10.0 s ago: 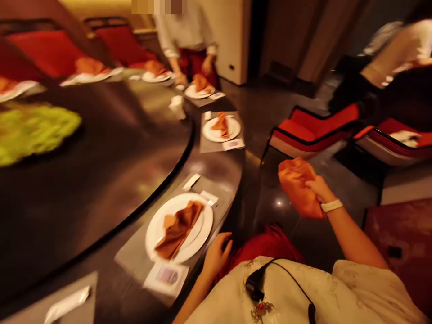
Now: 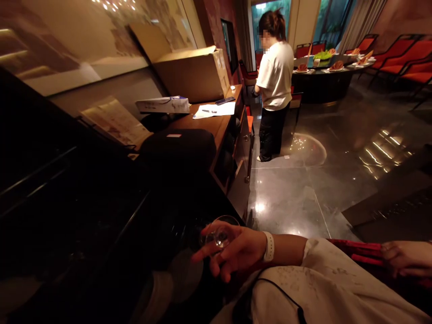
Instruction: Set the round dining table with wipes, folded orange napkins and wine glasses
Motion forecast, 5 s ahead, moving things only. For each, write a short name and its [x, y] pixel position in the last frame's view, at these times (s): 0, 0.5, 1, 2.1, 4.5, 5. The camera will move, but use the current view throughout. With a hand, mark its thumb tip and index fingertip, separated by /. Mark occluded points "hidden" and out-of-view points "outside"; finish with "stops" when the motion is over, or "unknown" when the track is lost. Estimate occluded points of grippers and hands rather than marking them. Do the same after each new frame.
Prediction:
bunch of small stemmed glasses: [219, 236] [201, 228] [201, 202] [204, 192] [208, 201] [205, 203]
right hand: [224, 261]/[197, 233] [216, 247]/[202, 236] [204, 196]/[189, 197] [204, 188]/[187, 199] [212, 196]/[199, 202] [211, 196]/[197, 206]

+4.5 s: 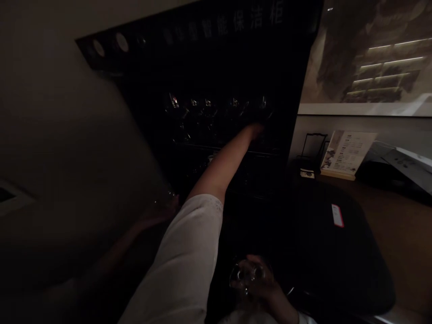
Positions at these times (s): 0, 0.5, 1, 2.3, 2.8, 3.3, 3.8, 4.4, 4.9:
bunch of small stemmed glasses: [244, 277] [237, 275] [239, 276] outside hidden hidden hidden hidden hidden
right hand: [247, 287]/[249, 260] [239, 289]/[240, 259] [242, 287]/[244, 258] unknown

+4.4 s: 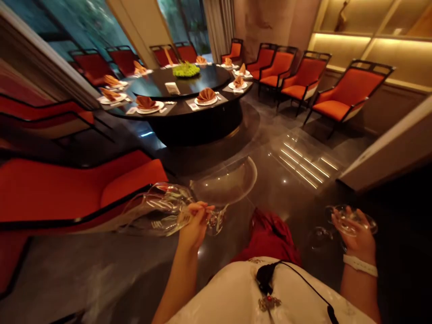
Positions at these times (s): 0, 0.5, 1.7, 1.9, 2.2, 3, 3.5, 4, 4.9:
bunch of small stemmed glasses: [341, 224] [261, 107] hidden hidden [235, 81] [231, 82] [230, 85] [232, 85] [235, 89]
large wine glass: [172, 200] [164, 125] [175, 78] [180, 82] [185, 84] [187, 77] stops
large wine glass: [150, 214] [157, 128] [187, 81] [192, 86] [197, 89] [200, 85] [208, 88] [204, 92] [176, 62]
left hand: [206, 207]/[200, 209] [183, 124]/[181, 128] [186, 85]/[188, 85] [189, 88]/[192, 89] [192, 90]/[194, 91] [193, 84]/[196, 85] [198, 88]/[203, 89] [195, 91]/[199, 91] [185, 66]/[186, 71]
right hand: [347, 215]/[356, 204] [265, 106]/[270, 99] unknown

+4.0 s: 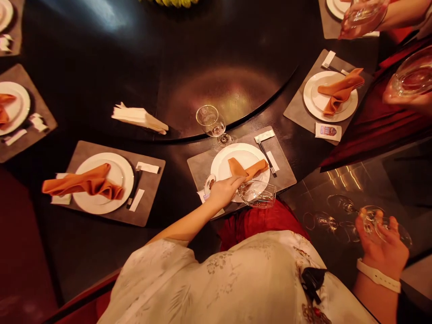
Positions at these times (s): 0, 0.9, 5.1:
bunch of small stemmed glasses: [354, 223] [358, 234] hidden
large wine glass: [259, 193] [169, 151] outside
left hand: [235, 186]/[244, 179] [213, 170]/[216, 168] outside/[410, 48]
right hand: [375, 227]/[392, 220] [384, 240]/[397, 233] unknown

